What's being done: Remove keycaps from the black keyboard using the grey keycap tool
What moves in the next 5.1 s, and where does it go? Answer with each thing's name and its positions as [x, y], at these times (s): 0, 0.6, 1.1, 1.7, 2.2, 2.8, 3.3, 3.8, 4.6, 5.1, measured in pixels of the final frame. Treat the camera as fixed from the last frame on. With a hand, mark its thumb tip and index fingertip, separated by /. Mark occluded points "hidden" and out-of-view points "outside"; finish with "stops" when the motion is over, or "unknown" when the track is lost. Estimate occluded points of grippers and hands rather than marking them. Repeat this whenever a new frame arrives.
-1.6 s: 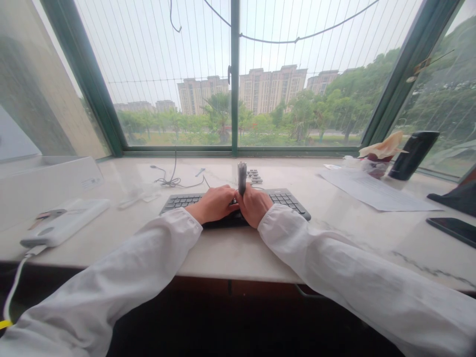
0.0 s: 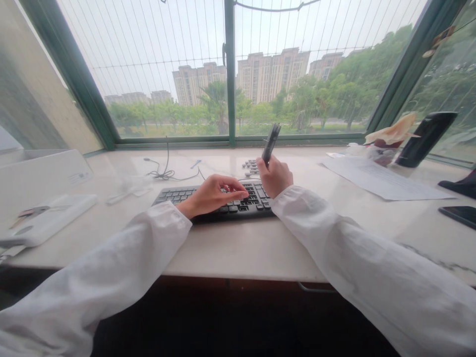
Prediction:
left hand: [249, 196]/[247, 197] [261, 227]/[260, 227] [262, 236]/[262, 232] [261, 242]/[259, 238] [262, 248]/[261, 243] [261, 248]/[250, 235] [261, 249]/[253, 241] [261, 258]/[252, 242] [251, 254]/[250, 245] [248, 252]/[251, 246]

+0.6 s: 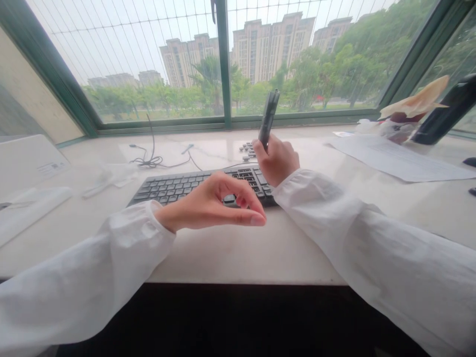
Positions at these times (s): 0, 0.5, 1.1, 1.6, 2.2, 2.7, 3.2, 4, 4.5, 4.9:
left hand: [265, 223]/[262, 222] [265, 234]/[265, 229] [265, 243]/[261, 236] [266, 251]/[264, 243] [265, 251]/[249, 235] [265, 253]/[254, 242] [266, 265]/[252, 242] [251, 257]/[250, 247] [247, 254]/[251, 248] [247, 254]/[251, 248]

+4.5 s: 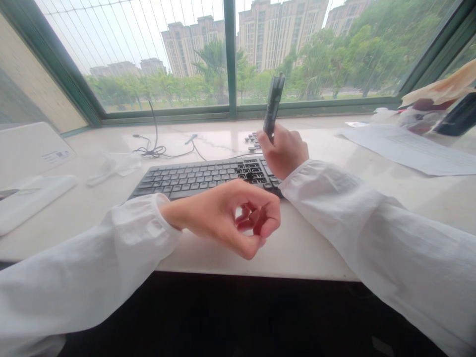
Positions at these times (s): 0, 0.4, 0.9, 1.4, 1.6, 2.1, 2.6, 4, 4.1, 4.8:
left hand: [255, 246]/[260, 241] [255, 246]/[260, 241] [257, 245]/[260, 241] [279, 258]/[272, 232] [279, 260]/[272, 233] [279, 263]/[273, 234] [279, 264]/[271, 235] stops

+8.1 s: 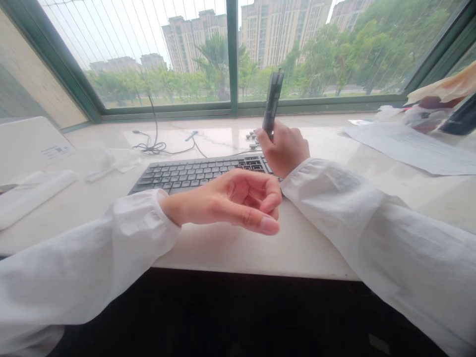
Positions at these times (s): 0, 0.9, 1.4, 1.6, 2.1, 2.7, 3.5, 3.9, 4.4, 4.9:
left hand: [282, 233]/[257, 212] [281, 234]/[256, 213] [279, 244]/[256, 219] [279, 249]/[256, 222] [282, 262]/[258, 227] [281, 261]/[258, 228] [282, 262]/[259, 229] [280, 270]/[258, 235] stops

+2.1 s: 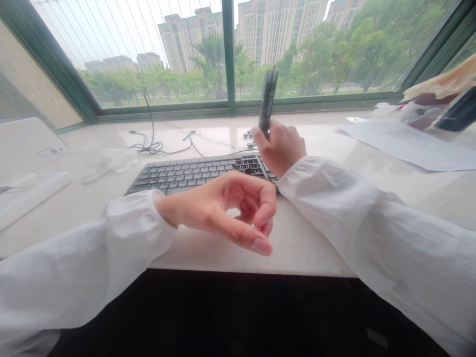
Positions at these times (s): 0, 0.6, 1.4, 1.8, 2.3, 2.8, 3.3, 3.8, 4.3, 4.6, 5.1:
left hand: [276, 261]/[253, 226] [276, 260]/[253, 227] [277, 261]/[254, 228] [275, 269]/[254, 234] [274, 270]/[252, 233] [276, 270]/[251, 235] [274, 270]/[252, 235] [280, 268]/[255, 230] [286, 244]/[269, 223] stops

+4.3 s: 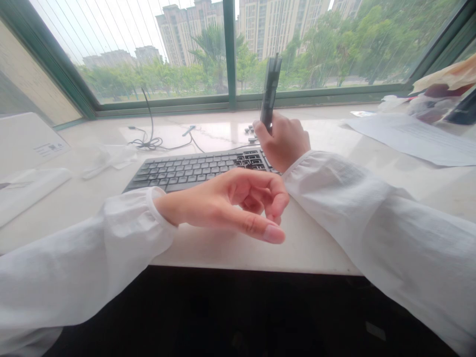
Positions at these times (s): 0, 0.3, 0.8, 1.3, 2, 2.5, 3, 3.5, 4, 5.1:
left hand: [292, 243]/[273, 220] [293, 244]/[271, 220] [292, 243]/[271, 220] [291, 245]/[269, 220] [289, 283]/[266, 230] [288, 284]/[267, 231] [288, 283]/[267, 234] [292, 300]/[265, 240] [292, 306]/[268, 240] [296, 298]/[268, 241]

